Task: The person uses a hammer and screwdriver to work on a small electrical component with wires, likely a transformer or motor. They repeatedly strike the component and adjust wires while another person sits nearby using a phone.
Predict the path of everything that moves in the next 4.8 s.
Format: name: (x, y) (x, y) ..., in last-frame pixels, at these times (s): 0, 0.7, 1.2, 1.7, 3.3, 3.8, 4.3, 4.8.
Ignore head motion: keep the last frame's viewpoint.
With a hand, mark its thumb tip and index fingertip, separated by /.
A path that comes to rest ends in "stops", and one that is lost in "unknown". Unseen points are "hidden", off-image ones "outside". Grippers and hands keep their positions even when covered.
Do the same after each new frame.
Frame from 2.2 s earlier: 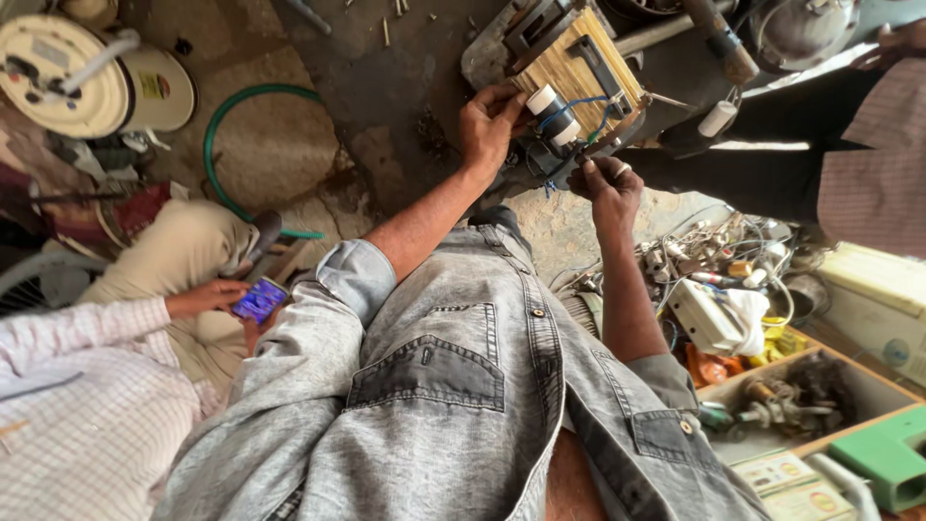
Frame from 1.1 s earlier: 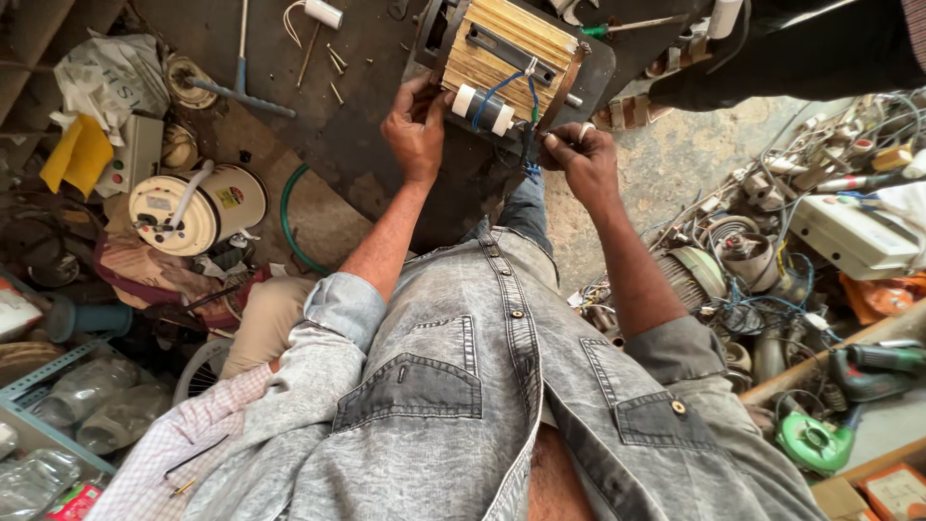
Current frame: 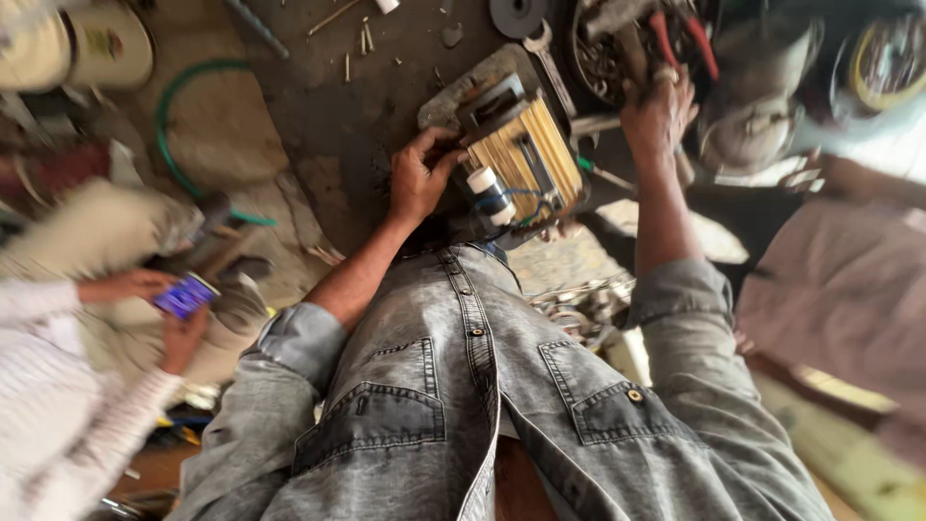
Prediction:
gold finned electric motor with capacitor and wires: (521, 162) (519, 152) (531, 156) (529, 137) (524, 151) (513, 142) stops
wooden-handled hammer: (634, 55) (641, 50) hidden hidden (670, 96) (663, 154) stops
left hand: (466, 153)/(456, 139) (471, 159)/(464, 146) (493, 131)/(469, 91) (494, 110)/(473, 78) (481, 149)/(465, 115) (453, 148)/(448, 133) (449, 147)/(447, 127) (453, 157)/(457, 127)
right hand: (628, 83)/(659, 63) (644, 96)/(673, 75) unknown

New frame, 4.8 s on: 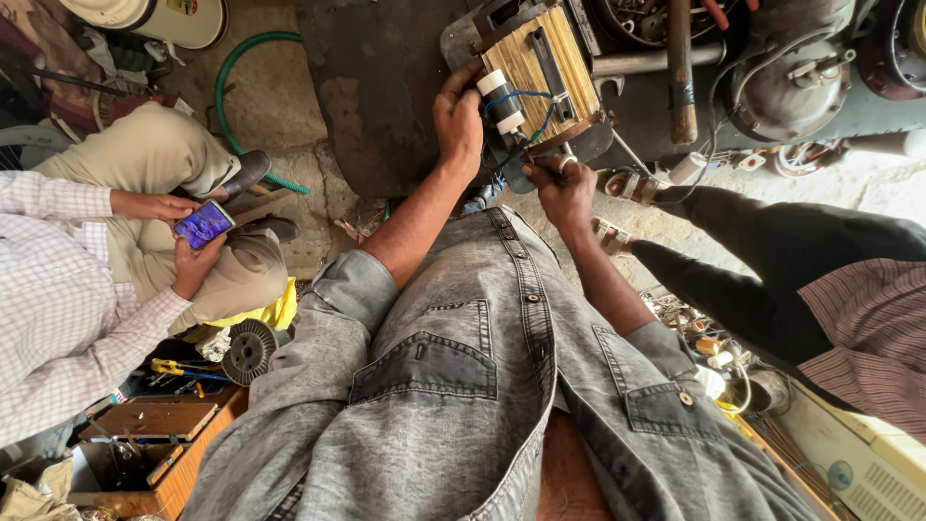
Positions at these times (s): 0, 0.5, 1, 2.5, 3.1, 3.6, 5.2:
gold finned electric motor with capacitor and wires: (538, 78) (539, 76) (538, 80) (536, 84) (542, 84) (544, 88) (548, 134)
left hand: (475, 92)/(483, 62) (478, 87)/(485, 58) (476, 90)/(483, 62) (472, 86)/(481, 63) (477, 85)/(483, 62) (483, 86)/(490, 66) (472, 38)/(480, 55)
right hand: (527, 167)/(533, 160) (534, 165)/(527, 167) (533, 166)/(527, 170) (534, 173)/(529, 174) (539, 172)/(529, 179) (542, 170)/(535, 177) (575, 181)/(569, 179)

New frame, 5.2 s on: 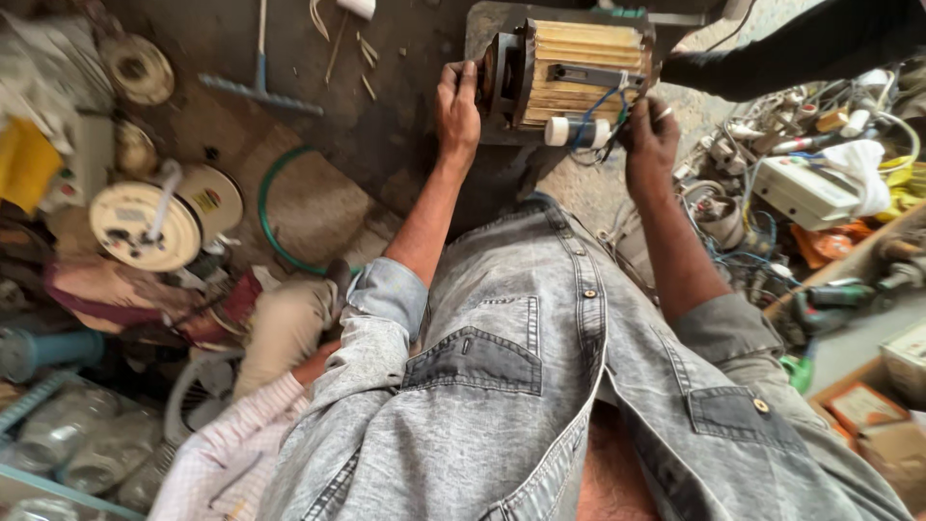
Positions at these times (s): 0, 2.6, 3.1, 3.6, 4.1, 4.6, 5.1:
gold finned electric motor with capacitor and wires: (579, 78) hidden (563, 71) (556, 73) (533, 72) (533, 62) (526, 65)
wooden-handled hammer: hidden (567, 203) (717, 35) outside outside stops
right hand: (641, 102)/(631, 103) (575, 187)/(577, 187) (705, 44)/(734, 31) outside (610, 96)/(609, 90) (607, 88)/(604, 89) (598, 86)/(596, 94)

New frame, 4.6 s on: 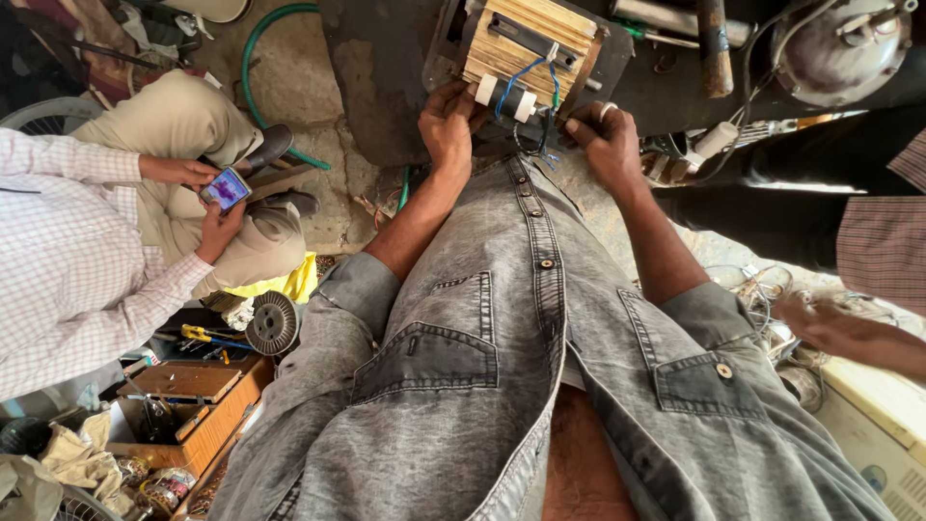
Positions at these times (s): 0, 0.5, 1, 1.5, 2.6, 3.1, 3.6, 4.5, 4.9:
gold finned electric motor with capacitor and wires: (530, 52) (524, 51) (522, 48) (522, 46) (521, 43) (523, 56) (535, 52) (578, 38) (581, 44)
wooden-handled hammer: (712, 38) (712, 38) (712, 38) (712, 38) (712, 38) (723, 31) (725, 26) (447, 100) (465, 115)
left hand: (471, 87)/(470, 82) (466, 89)/(462, 83) (468, 96)/(465, 72) (462, 89)/(462, 72) (457, 76)/(457, 69) (458, 87)/(460, 75) (471, 88)/(474, 76) (509, 108)/(510, 82) (505, 111)/(508, 82)
right hand: (570, 124)/(568, 125) (566, 120)/(561, 126) (567, 118)/(562, 118) (568, 116)/(563, 123) (567, 114)/(566, 126) (702, 1)/outside outside (514, 124)/(526, 77) (522, 142)/(539, 95)

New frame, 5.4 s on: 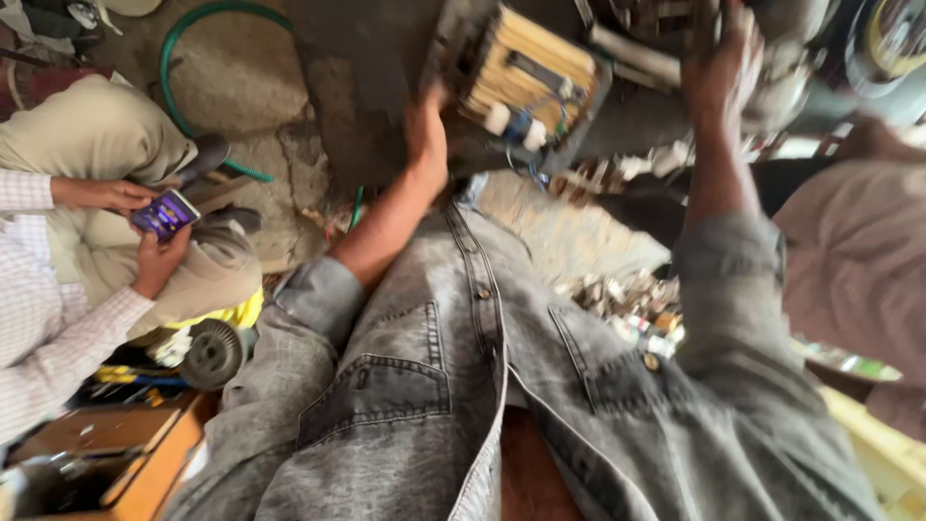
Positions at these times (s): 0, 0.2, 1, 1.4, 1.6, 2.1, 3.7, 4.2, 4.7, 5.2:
gold finned electric motor with capacitor and wires: (528, 80) (519, 86) (507, 88) (509, 90) (513, 88) (521, 83) (512, 91) (513, 77) stops
wooden-handled hammer: (706, 41) (686, 113) (608, 207) (578, 204) (595, 210) (470, 180) hidden (769, 130) stops
left hand: (432, 80)/(435, 81) (439, 13)/(433, 18) (452, 11)/(453, 26) (458, 9)/(459, 20) (458, 8)/(466, 22) (470, 7)/(487, 7) (446, 117)/(447, 112) (447, 109)/(442, 101) (454, 107)/(446, 97) (455, 106)/(447, 95)
right hand: (699, 19)/outside (686, 55)/(722, 35) (549, 228)/(586, 202) (532, 230)/(562, 208) (543, 223)/(582, 207) (469, 203)/(499, 166) unknown

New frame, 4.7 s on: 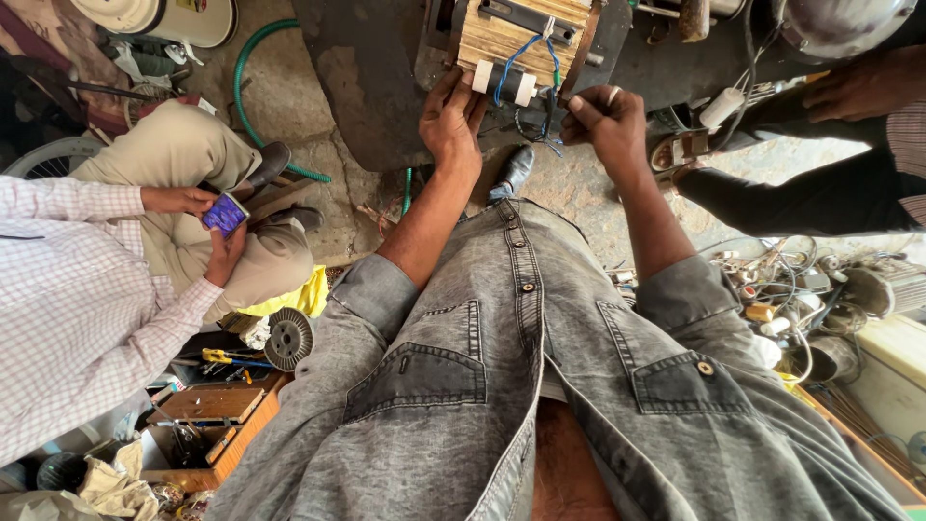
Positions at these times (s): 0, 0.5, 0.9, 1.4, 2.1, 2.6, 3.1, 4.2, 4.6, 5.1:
right hand: (574, 101)/(573, 105) (575, 99)/(573, 105) (576, 89)/(566, 115) (577, 85)/(568, 107) (584, 93)/(576, 109) (587, 93)/(582, 103) (576, 93)/(574, 107) (582, 104)/(579, 114) (577, 107)/(569, 120) (577, 117)/(573, 126)

